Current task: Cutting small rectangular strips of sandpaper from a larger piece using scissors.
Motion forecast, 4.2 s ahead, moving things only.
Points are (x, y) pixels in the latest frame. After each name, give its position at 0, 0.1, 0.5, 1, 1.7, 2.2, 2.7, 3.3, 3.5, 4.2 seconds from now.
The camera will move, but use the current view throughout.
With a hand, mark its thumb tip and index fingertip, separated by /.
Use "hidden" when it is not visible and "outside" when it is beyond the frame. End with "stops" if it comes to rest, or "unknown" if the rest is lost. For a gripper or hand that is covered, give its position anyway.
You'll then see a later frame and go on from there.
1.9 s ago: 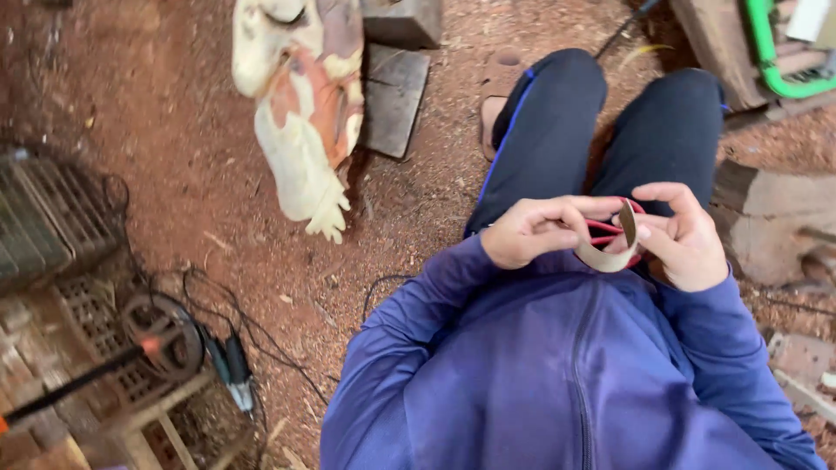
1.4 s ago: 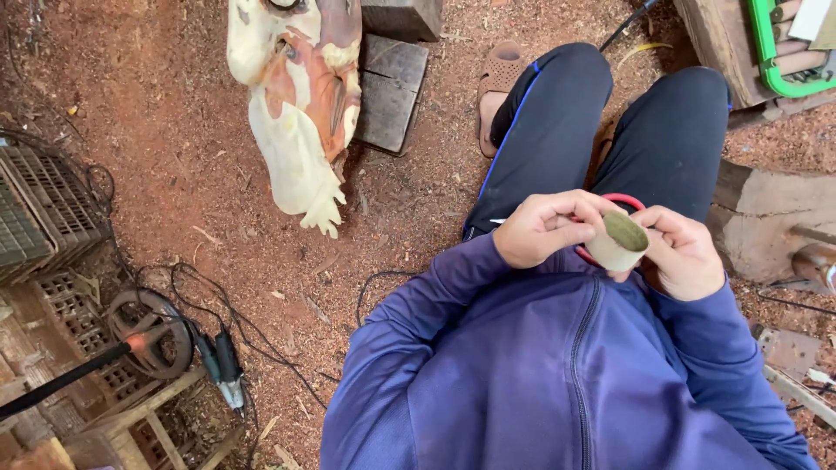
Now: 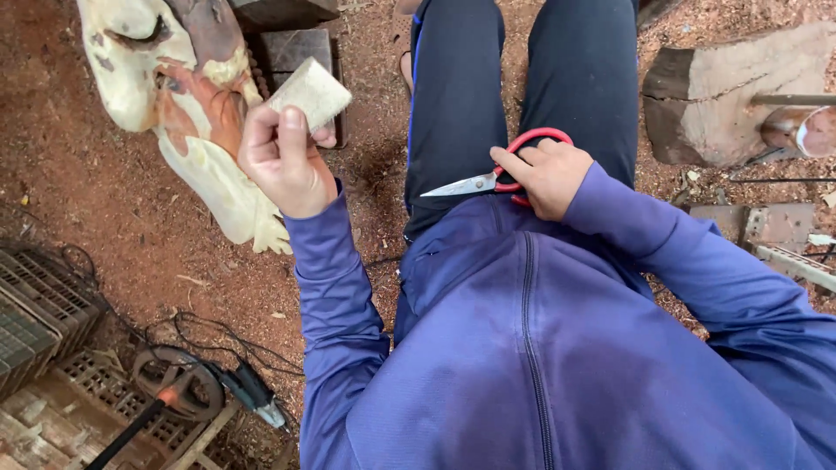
red-handled scissors: (503, 178) (501, 178) (656, 119) (619, 151) (573, 143) (542, 168) (541, 164) (559, 150) (561, 147) (550, 176)
cream sandpaper strip: (311, 95) (325, 114) (420, 114) (462, 136) (514, 159) (476, 99) (491, 111) (508, 131) (511, 129) (491, 132)
left hand: (292, 106)/(297, 117) (307, 124)/(311, 133) (399, 116)/(397, 129) (443, 134)/(442, 137) (517, 161)/(519, 152) (477, 96)/(481, 96) (495, 107)/(494, 107) (510, 125)/(509, 121) (512, 127)/(513, 123) (497, 130)/(498, 123)
right hand: (521, 191)/(499, 152) (518, 192)/(493, 152) (621, 140)/(602, 128) (570, 180)/(602, 121) (526, 168)/(553, 110) (515, 195)/(520, 128) (514, 188)/(516, 132) (517, 155)/(543, 119) (521, 150)/(544, 115) (525, 206)/(519, 136)

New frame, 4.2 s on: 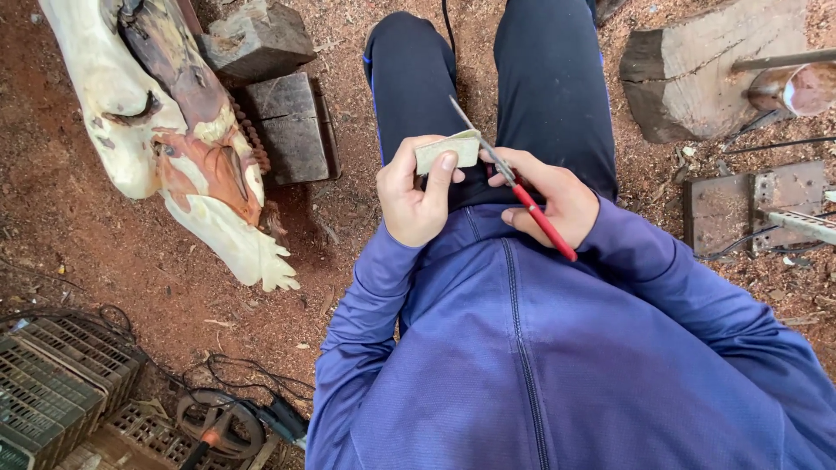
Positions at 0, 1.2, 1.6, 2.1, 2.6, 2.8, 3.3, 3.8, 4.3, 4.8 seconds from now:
cream sandpaper strip: (448, 153) (450, 148) (453, 138) (454, 137) (463, 139) (464, 138) (464, 152) (469, 159) (476, 164) (475, 166)
left hand: (452, 151)/(454, 144) (451, 143)/(457, 142) (455, 131)/(462, 135) (454, 130)/(460, 133) (459, 132)/(464, 138) (461, 130)/(466, 134) (463, 147)/(467, 155) (467, 155)/(475, 158) (474, 150)/(474, 164) (461, 149)/(476, 167)
right hand: (498, 215)/(481, 150) (490, 221)/(466, 157) (501, 214)/(471, 164) (499, 216)/(475, 168) (502, 216)/(480, 164) (490, 211)/(482, 156) (509, 228)/(483, 175) (511, 223)/(484, 166) (522, 222)/(495, 177) (503, 209)/(477, 148)

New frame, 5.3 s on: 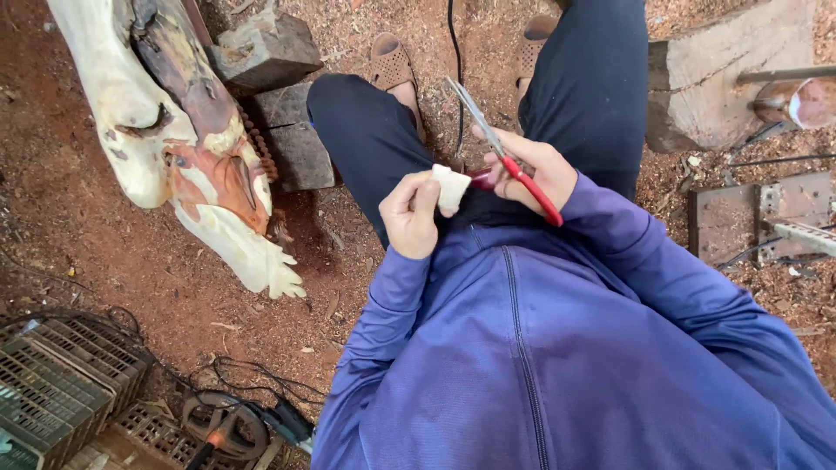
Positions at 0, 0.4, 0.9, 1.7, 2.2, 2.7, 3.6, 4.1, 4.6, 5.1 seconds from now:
red-handled scissors: (504, 157) (506, 142) (514, 148) (493, 170) (499, 169) (503, 176) (606, 195) (600, 187) (593, 197) (593, 197)
cream sandpaper strip: (449, 187) (466, 169) (427, 111) (462, 114) (467, 111) (481, 126) (443, 106) (537, 98) (577, 110) (571, 68)
left hand: (433, 178)/(443, 179) (466, 185)/(465, 174) (424, 131)/(418, 124) (456, 129)/(450, 128) (462, 126)/(455, 128) (476, 128)/(471, 140) (445, 108)/(426, 107) (526, 113)/(524, 77) (566, 169)/(567, 110) (545, 92)/(550, 72)
right hand: (497, 187)/(481, 132) (480, 163)/(490, 102) (494, 177)/(488, 131) (481, 200)/(468, 153) (500, 192)/(476, 156) (500, 200)/(482, 176) (603, 211)/(623, 176) (613, 183)/(626, 140) (585, 119)/(592, 79) (595, 76)/(603, 37)

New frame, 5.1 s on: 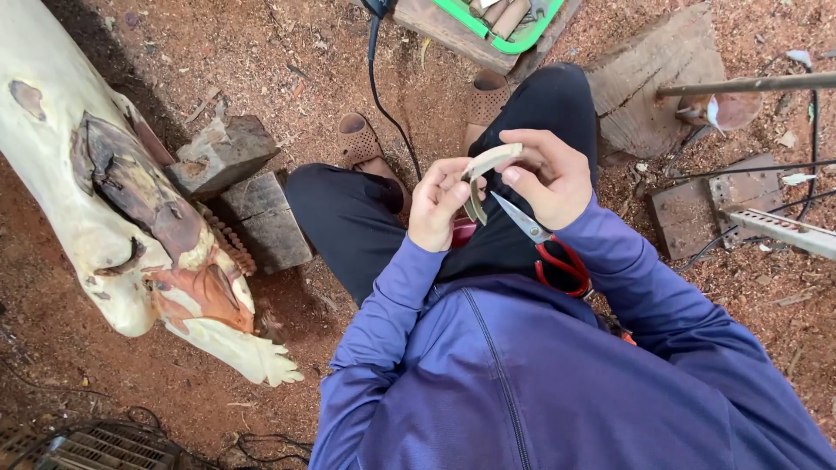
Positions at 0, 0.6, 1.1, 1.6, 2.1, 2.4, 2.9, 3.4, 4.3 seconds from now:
cream sandpaper strip: (483, 163) (453, 103) outside outside outside stops
cream sandpaper strip: hidden outside outside outside outside (433, 85) (423, 159) (427, 192) (453, 190)
left hand: (467, 186)/(470, 161) (439, 128)/(436, 108) outside outside outside (452, 99)/(443, 63) (423, 178)/(431, 112) (423, 227)/(434, 147) (410, 184)/(408, 138)
right hand: (505, 169)/(503, 135) (483, 130)/(489, 62) (559, 87)/(552, 64) outside (514, 4)/(527, 9) (465, 120)/(464, 112) (464, 209)/(458, 199) (482, 228)/(470, 224) (495, 217)/(495, 220)

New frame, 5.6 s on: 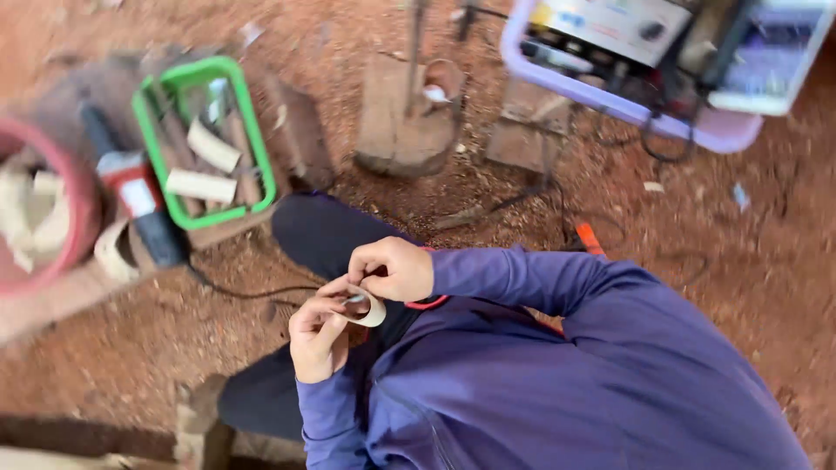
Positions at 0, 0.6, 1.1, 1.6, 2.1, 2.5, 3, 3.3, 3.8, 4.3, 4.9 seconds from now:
red-handled scissors: (421, 302) (421, 302) (421, 302) (421, 302) (421, 302) (389, 293) (379, 294) (408, 257) (393, 285) (414, 303) (404, 336)
cream sandpaper strip: (366, 311) (396, 253) (401, 237) (415, 247) (402, 261) (336, 258) (293, 267) (246, 258) (284, 309) (327, 328) (332, 355)
left hand: (343, 313)/(343, 312) (373, 259)/(372, 252) (382, 247)/(379, 235) (405, 255)/(404, 250) (392, 269)/(391, 264) (336, 260)/(340, 255) (290, 262)/(286, 263) (273, 256)/(276, 256) (281, 317)/(275, 325) (322, 328)/(326, 328) (328, 352)/(331, 353)
right hand: (362, 285)/(352, 286) (424, 246)/(407, 242) (427, 232)/(414, 222) (428, 237)/(414, 231) (409, 257)/(399, 253) (406, 287)/(389, 256) (404, 305)/(391, 279) (413, 275)/(404, 262) (412, 297)/(388, 269) (415, 329)/(373, 298) (401, 369)/(356, 335)

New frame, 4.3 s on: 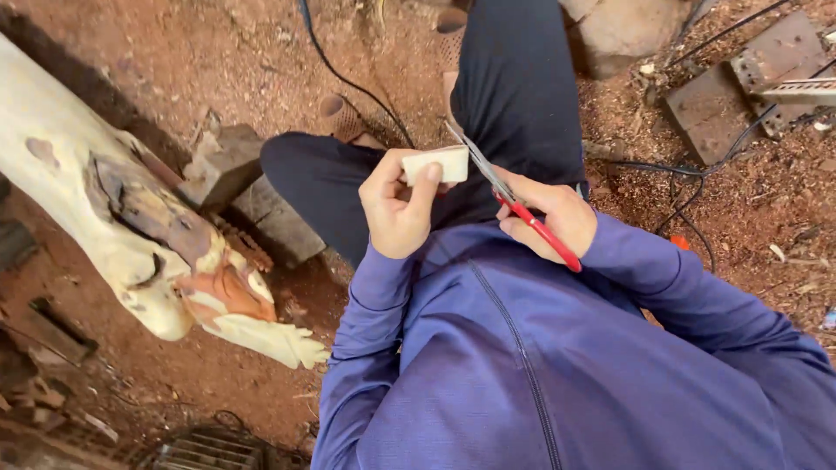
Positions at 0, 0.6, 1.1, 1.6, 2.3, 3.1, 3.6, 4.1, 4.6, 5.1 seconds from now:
red-handled scissors: (512, 201) (474, 227) (480, 224) (476, 220) (473, 220) (478, 179) (475, 186) (479, 205) (470, 228) (476, 224)
cream sandpaper strip: (436, 166) (414, 195) (420, 192) (418, 190) (411, 198) (410, 172) (409, 177) (428, 197) (417, 230) (430, 220)
left hand: (434, 162)/(435, 164) (412, 189)/(413, 191) (419, 186)/(424, 188) (412, 184)/(420, 183) (408, 194)/(415, 192) (407, 167)/(417, 175) (406, 171)/(417, 176) (422, 193)/(436, 190) (407, 225)/(424, 245) (421, 209)/(425, 243)
right hand: (504, 228)/(486, 167) (464, 254)/(443, 192) (472, 256)/(452, 194) (480, 251)/(448, 202) (479, 246)/(444, 197) (501, 211)/(440, 165) (489, 223)/(455, 197) (487, 237)/(452, 212) (481, 244)/(430, 208) (482, 252)/(447, 234)

